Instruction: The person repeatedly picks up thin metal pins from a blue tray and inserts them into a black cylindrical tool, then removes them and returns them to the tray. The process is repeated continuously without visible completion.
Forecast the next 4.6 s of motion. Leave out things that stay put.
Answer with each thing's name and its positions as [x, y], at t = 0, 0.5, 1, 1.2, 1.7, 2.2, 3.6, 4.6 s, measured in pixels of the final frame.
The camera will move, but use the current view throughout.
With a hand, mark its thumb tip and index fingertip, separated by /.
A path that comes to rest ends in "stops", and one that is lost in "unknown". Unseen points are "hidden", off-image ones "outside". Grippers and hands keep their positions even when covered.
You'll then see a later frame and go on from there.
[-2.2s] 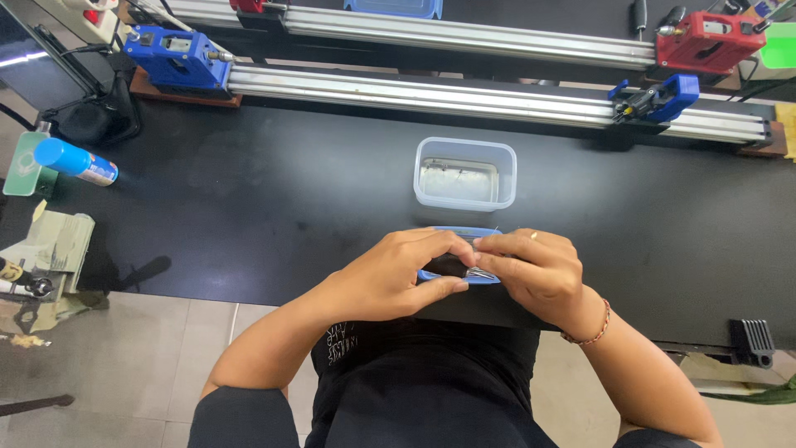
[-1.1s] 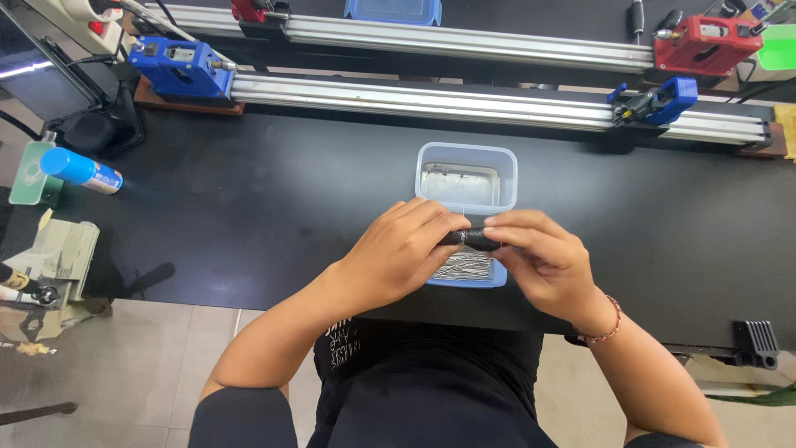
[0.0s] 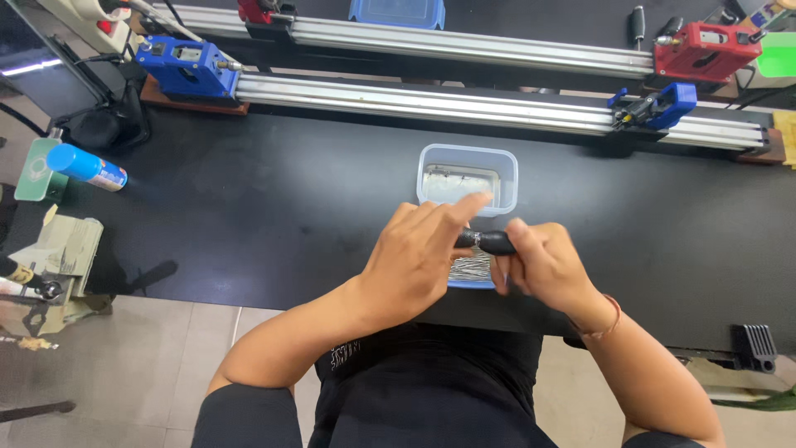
black tool handle with thin metal rod: [461, 239] [460, 237] [459, 239] [458, 240] [456, 242] [454, 236] [413, 230] [452, 245]
black oval winding tool: [496, 243] [493, 242] [494, 243] [499, 248] [498, 246] hidden hidden [526, 253]
left hand: [471, 239]/[483, 198] [468, 243]/[483, 193] [462, 240]/[483, 203] [466, 246]/[489, 228] [449, 230]/[476, 192] [467, 255]/[481, 191] [431, 246]/[442, 196] [459, 259]/[474, 239]
right hand: [501, 228]/[503, 281] [498, 235]/[492, 242] [491, 245]/[492, 229] [513, 212]/[510, 285] [489, 261]/[497, 232] [492, 242]/[474, 235] [476, 257]/[484, 262] [496, 247]/[500, 223]

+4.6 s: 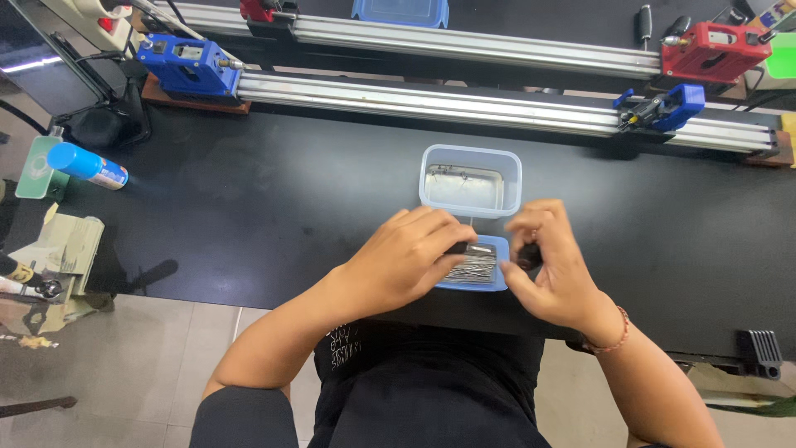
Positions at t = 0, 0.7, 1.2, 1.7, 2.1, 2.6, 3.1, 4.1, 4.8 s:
black tool handle with thin metal rod: [454, 248] [457, 240] [457, 236] [451, 227] hidden hidden hidden [456, 238] [422, 191]
black oval winding tool: [529, 256] [488, 243] [495, 242] [497, 235] [506, 242] [504, 243] [504, 244] hidden hidden
thin metal pin: [471, 229] [470, 240] [478, 245] [478, 254] hidden hidden hidden [486, 241] hidden
left hand: [461, 262]/[476, 242] [456, 245]/[473, 223] [464, 248]/[476, 226] [468, 236]/[487, 217] [475, 240]/[498, 220] [473, 244]/[498, 221] [473, 241]/[501, 207] [473, 260]/[485, 187] [428, 202]/[445, 156]
right hand: [498, 250]/[502, 225] [502, 252]/[501, 230] [492, 266]/[484, 225] [519, 227]/[498, 216] [521, 204]/[527, 277] [522, 209]/[522, 278] [519, 213]/[518, 283] [500, 242]/[482, 231] [479, 232]/[478, 227]

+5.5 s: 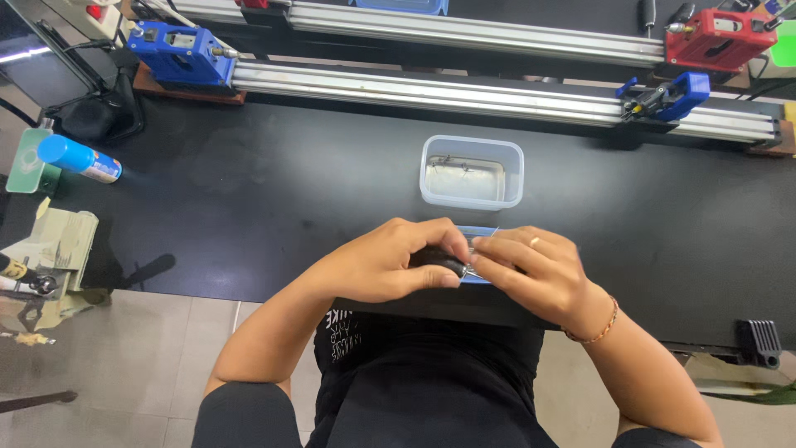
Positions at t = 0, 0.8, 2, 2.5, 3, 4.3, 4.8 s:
black tool handle with thin metal rod: [438, 260] [456, 234] hidden hidden [471, 242] [446, 236] [450, 230]
black oval winding tool: hidden [518, 254] [505, 241] [501, 241] [503, 242] [535, 234] [524, 237]
thin metal pin: [469, 264] [469, 215] [481, 266] [478, 246] [482, 240] [476, 237] [478, 231]
left hand: [460, 279]/[467, 257] [458, 241]/[472, 220] [477, 244]/[497, 216] [472, 237]/[493, 205] [472, 239]/[498, 201] [468, 255]/[480, 182] [467, 250]/[483, 192]
right hand: [486, 259]/[471, 263] [513, 264]/[512, 252] [522, 209]/[517, 284] [516, 211]/[511, 276] [514, 213]/[510, 279] [508, 247]/[530, 230] [492, 236]/[480, 225]

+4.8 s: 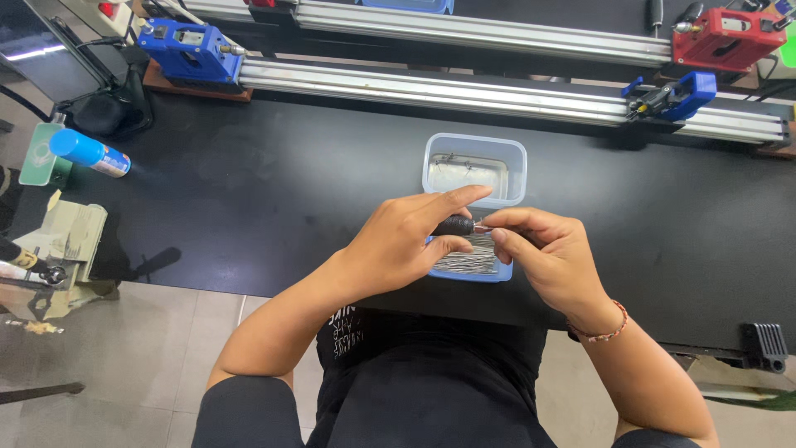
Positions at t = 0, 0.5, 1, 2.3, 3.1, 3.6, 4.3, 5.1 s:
black tool handle with thin metal rod: [453, 225] [426, 179] [424, 237] [459, 226] [463, 230] [451, 218] [466, 231] [451, 220]
black oval winding tool: [527, 234] [527, 235] [526, 235] [506, 231] [504, 234] stops
thin metal pin: hidden hidden [488, 218] [474, 218] [485, 235] stops
left hand: [470, 245]/[486, 188] [432, 193]/[446, 147] [444, 248]/[454, 219] [462, 232]/[476, 211] [470, 239]/[485, 215] [470, 228]/[489, 211] [476, 237]/[491, 190] [469, 233]/[492, 214]
right hand: [495, 233]/[484, 222] [474, 226]/[471, 224] [493, 230]/[491, 231] [512, 237]/[508, 224] [511, 247]/[493, 220] [518, 226]/[512, 198] [504, 232]/[503, 236] [522, 207]/[492, 222]

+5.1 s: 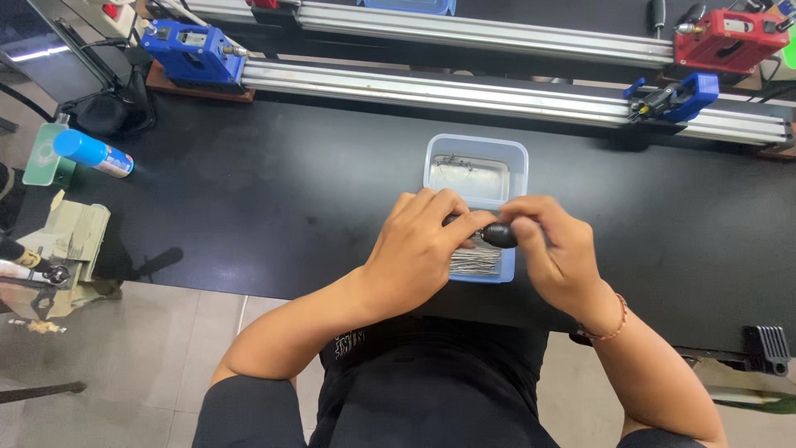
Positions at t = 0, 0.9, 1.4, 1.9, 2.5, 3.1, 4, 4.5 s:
black tool handle with thin metal rod: [451, 221] [439, 182] [429, 251] [450, 258] [462, 194] [461, 199] [471, 203] [465, 204]
black oval winding tool: [500, 235] hidden hidden hidden [513, 198] [494, 201] [502, 207] [496, 208]
thin metal pin: hidden hidden hidden [479, 260] [481, 168] [475, 197] [483, 206] [477, 205]
left hand: [470, 235]/[492, 216] [438, 194]/[455, 155] [447, 262]/[456, 237] [468, 280]/[480, 255] [469, 202]/[480, 184] [466, 206]/[481, 186] [475, 199]/[493, 163] [464, 200]/[490, 165]
right hand: [523, 209]/[493, 224] [473, 258]/[476, 256] [489, 241]/[488, 238] [496, 243]/[481, 252] [517, 209]/[517, 177] [503, 208]/[499, 189] [508, 197]/[501, 223] [499, 205]/[491, 219]

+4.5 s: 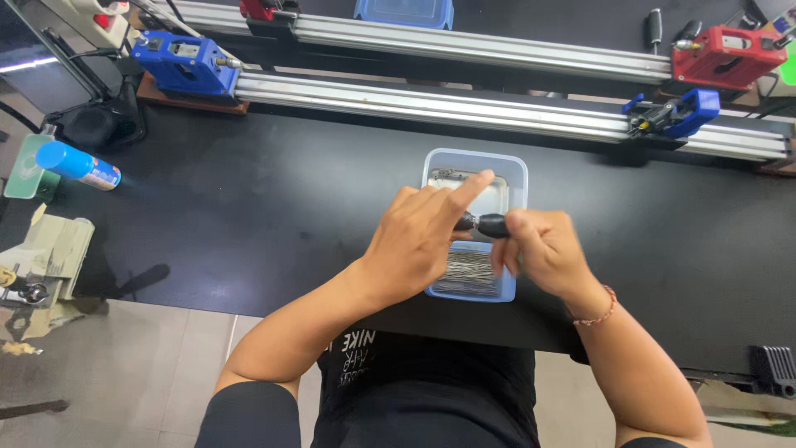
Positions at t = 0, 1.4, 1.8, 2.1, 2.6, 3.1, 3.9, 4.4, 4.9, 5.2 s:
black tool handle with thin metal rod: [463, 221] [424, 189] [437, 199] [443, 208] [447, 245] [451, 241] [449, 214] [451, 217] [461, 221] [445, 212]
black oval winding tool: [494, 225] [528, 228] hidden hidden hidden hidden [499, 211] [481, 218] [495, 219] [491, 220]
thin metal pin: hidden hidden hidden hidden [474, 250] [475, 244] [469, 221] [465, 207] [477, 220] [475, 225]
left hand: [461, 217]/[489, 182] [425, 199]/[452, 152] [451, 216]/[462, 168] [457, 228]/[473, 176] [466, 255]/[475, 241] [466, 256]/[483, 240] [451, 218]/[463, 201] [450, 221]/[467, 201] [465, 228]/[470, 208] [462, 217]/[478, 204]
right hand: [497, 223]/[489, 236] [508, 224]/[523, 223] [483, 271]/[485, 279] [483, 266]/[484, 272] [496, 235]/[480, 246] [497, 219]/[479, 232] [511, 217]/[506, 197] [489, 230]/[483, 206] [498, 208]/[505, 263] [510, 200]/[492, 188]

